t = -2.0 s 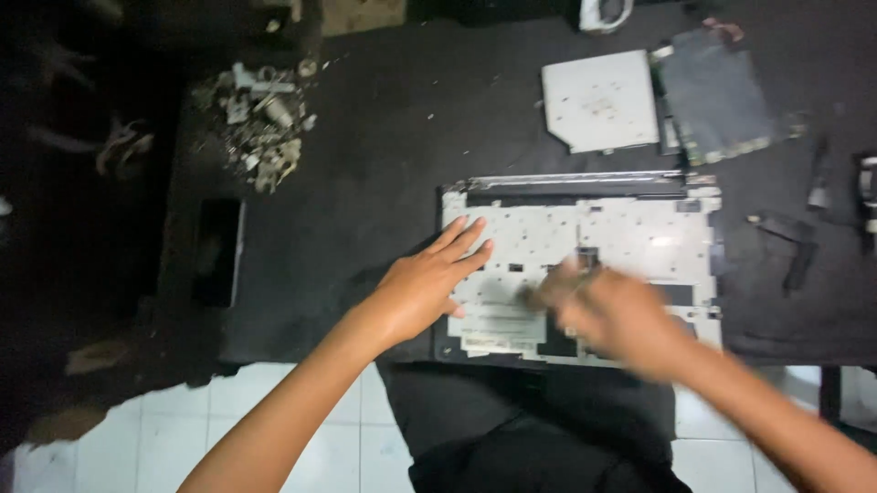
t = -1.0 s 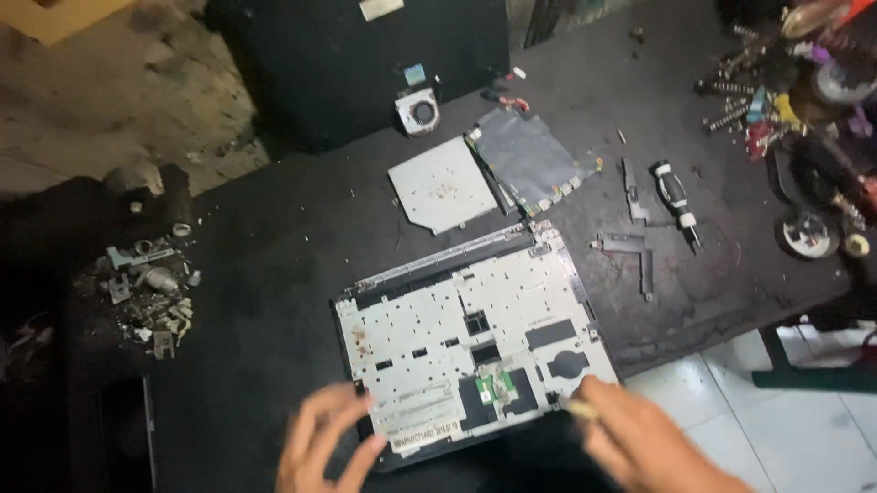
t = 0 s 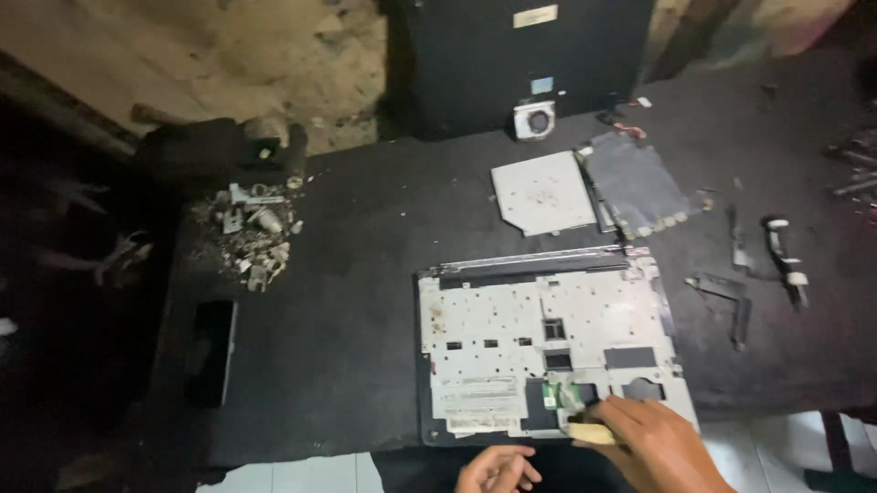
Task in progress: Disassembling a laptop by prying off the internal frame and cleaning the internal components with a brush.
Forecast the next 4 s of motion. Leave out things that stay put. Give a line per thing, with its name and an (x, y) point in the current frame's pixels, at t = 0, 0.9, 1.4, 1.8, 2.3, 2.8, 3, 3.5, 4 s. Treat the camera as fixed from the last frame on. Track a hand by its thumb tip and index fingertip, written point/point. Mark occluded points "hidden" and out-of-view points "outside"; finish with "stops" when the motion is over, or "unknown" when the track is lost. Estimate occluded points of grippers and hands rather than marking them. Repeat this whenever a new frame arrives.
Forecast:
perforated silver metal plate: (551, 351) (537, 280) (671, 243) (567, 361) (559, 418) (587, 407) (578, 413) (565, 409) (551, 402)
wooden-handled paintbrush: (592, 433) (618, 329) (860, 387) (746, 482) (762, 399) (757, 391) (737, 375) (743, 357) (752, 341)
left hand: (522, 451)/(534, 453) (516, 444)/(542, 457) (540, 412)/(577, 408) (517, 410)/(531, 394) (453, 449)/(440, 429) (492, 391)/(429, 392) (487, 386)/(429, 384) (474, 396)/(434, 381) (482, 386)/(449, 363)
right hand: (593, 449)/(591, 422) (638, 316)/(601, 275) (765, 346)/(766, 363) (672, 442)/(671, 433) (721, 388)/(701, 366) (690, 386)/(742, 414) (704, 365)/(756, 393) (698, 356)/(747, 385) (712, 352)/(704, 348)

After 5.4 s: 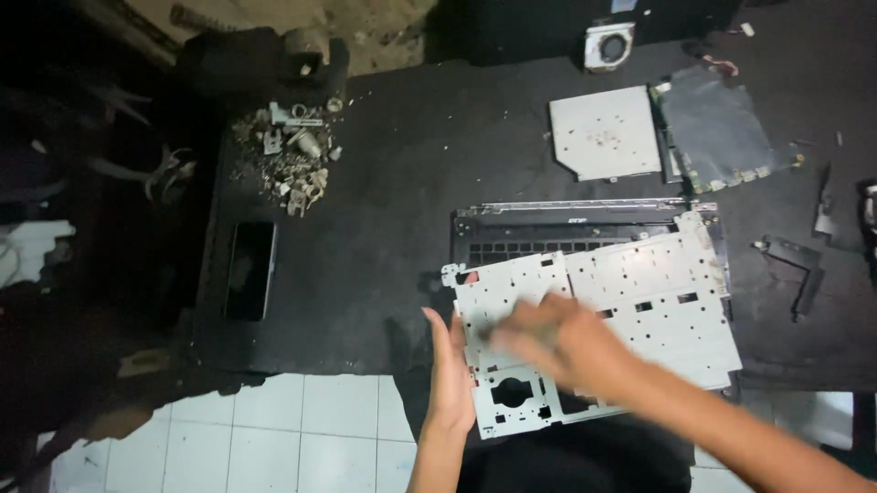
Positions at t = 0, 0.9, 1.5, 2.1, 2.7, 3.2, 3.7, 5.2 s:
perforated silver metal plate: (596, 312) (585, 325) (579, 324) (587, 323) (584, 324) (583, 315) (587, 322) (534, 331)
wooden-handled paintbrush: (518, 333) (751, 224) (764, 400) (589, 403) (684, 359) (555, 349) hidden (781, 394)
left hand: (422, 319)/(461, 305) (482, 302)/(451, 288) (486, 307)/(447, 298) (476, 309)/(463, 280) (454, 304)/(470, 275) (438, 308)/(466, 275) (436, 310)/(470, 276) unknown
right hand: (499, 343)/(481, 335) (735, 217)/(743, 236) (759, 380)/(746, 394) (581, 408)/(582, 409) (647, 356)/(655, 380) (544, 339)/(563, 359) (488, 447)/(499, 434) (769, 373)/(781, 408)

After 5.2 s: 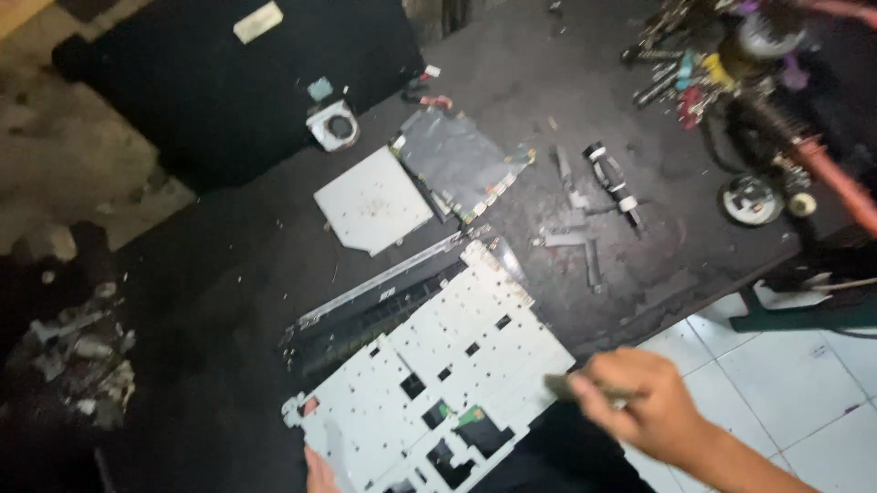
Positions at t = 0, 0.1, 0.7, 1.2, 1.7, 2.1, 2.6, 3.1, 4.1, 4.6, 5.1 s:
wooden-handled paintbrush: (592, 389) (600, 358) (520, 254) (546, 293) (484, 240) (525, 301) (610, 308) (539, 267) (506, 249) stops
black and white screwdriver: (614, 183) (614, 183) (614, 183) (614, 183) (614, 183) (614, 183) (614, 183) (614, 183) (603, 242) (551, 297) (552, 298)
right hand: (575, 376)/(600, 400) (585, 345)/(587, 356) (515, 253)/(515, 255) (538, 293)/(561, 305) (470, 251)/(500, 253) (519, 308)/(524, 301) (596, 297)/(631, 326) (526, 283)/(579, 286) (557, 252)/(556, 241) (512, 293)/(508, 272) (510, 294)/(507, 273)

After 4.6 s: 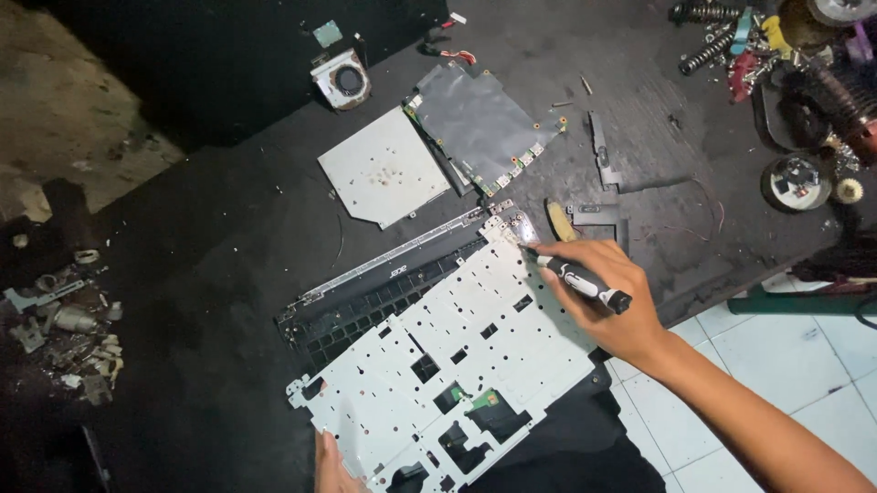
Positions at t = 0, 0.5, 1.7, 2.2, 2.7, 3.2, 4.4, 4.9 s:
black and white screwdriver: (581, 281) (581, 281) (596, 304) (603, 306) (605, 312) stops
left hand: (360, 458)/(331, 442) (350, 457)/(328, 446) (361, 469)/(339, 441) (347, 455)/(348, 440) (321, 432)/(335, 452) (314, 435)/(328, 474) (317, 432)/(322, 462) (317, 430)/(325, 471)
right hand: (543, 276)/(539, 253) (540, 277)/(537, 255) (550, 294)/(552, 282) (555, 296)/(557, 281) (558, 299)/(560, 285) (564, 306)/(565, 291) (574, 305)/(575, 291) (575, 301)/(578, 288)

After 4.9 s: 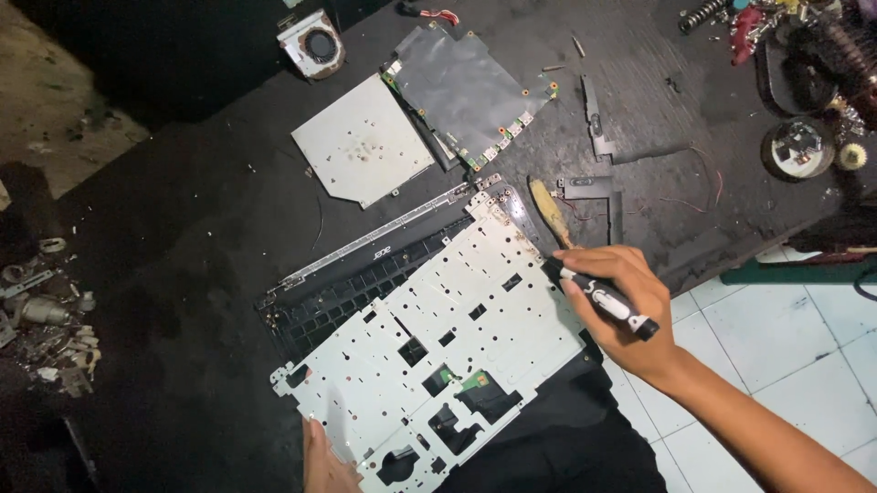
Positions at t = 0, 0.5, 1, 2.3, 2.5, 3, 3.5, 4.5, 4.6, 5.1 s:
black and white screwdriver: (602, 299) (601, 301) (599, 299) (601, 293) (600, 291) (598, 287) (594, 282) (596, 274) (595, 277) (593, 270)
right hand: (567, 282)/(570, 268) (561, 289)/(563, 276) (556, 288)/(557, 273) (555, 282)/(553, 267) (556, 279)/(554, 266) (554, 277)/(555, 259) (553, 274)/(552, 258) (553, 267)/(555, 254) (551, 266)/(552, 253) (551, 259)/(552, 241)

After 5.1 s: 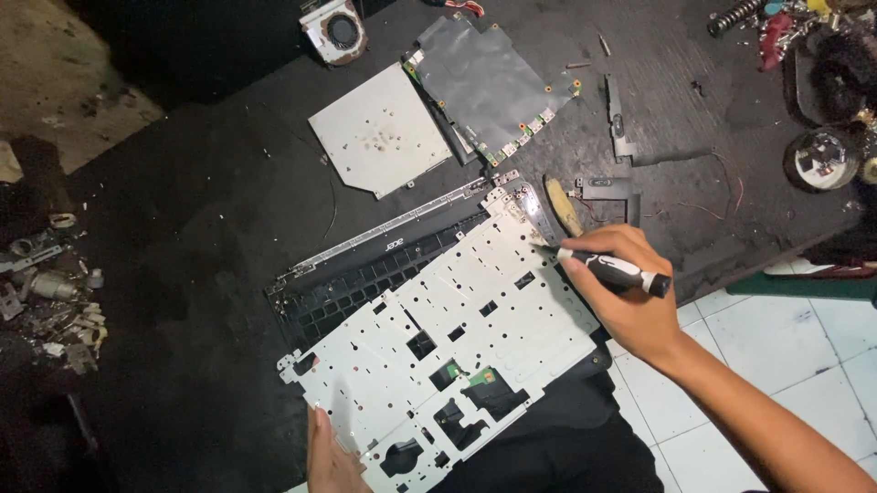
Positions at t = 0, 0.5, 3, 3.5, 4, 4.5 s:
perforated silver metal plate: (443, 348) (444, 347) hidden (445, 335) (444, 329) (442, 339)
wooden-handled paintbrush: (565, 211) (565, 211) (565, 211) (575, 226) (566, 200) (534, 183)
black and white screwdriver: (612, 270) (604, 262) (649, 81) (647, 107) stops
left hand: (307, 406)/(313, 444) (310, 405)/(306, 426) unknown
right hand: (568, 256)/(570, 238) (563, 247)/(563, 235) (634, 109)/(673, 90) (575, 241)/(602, 250) (589, 173)/(577, 177) (526, 200)/(542, 134)

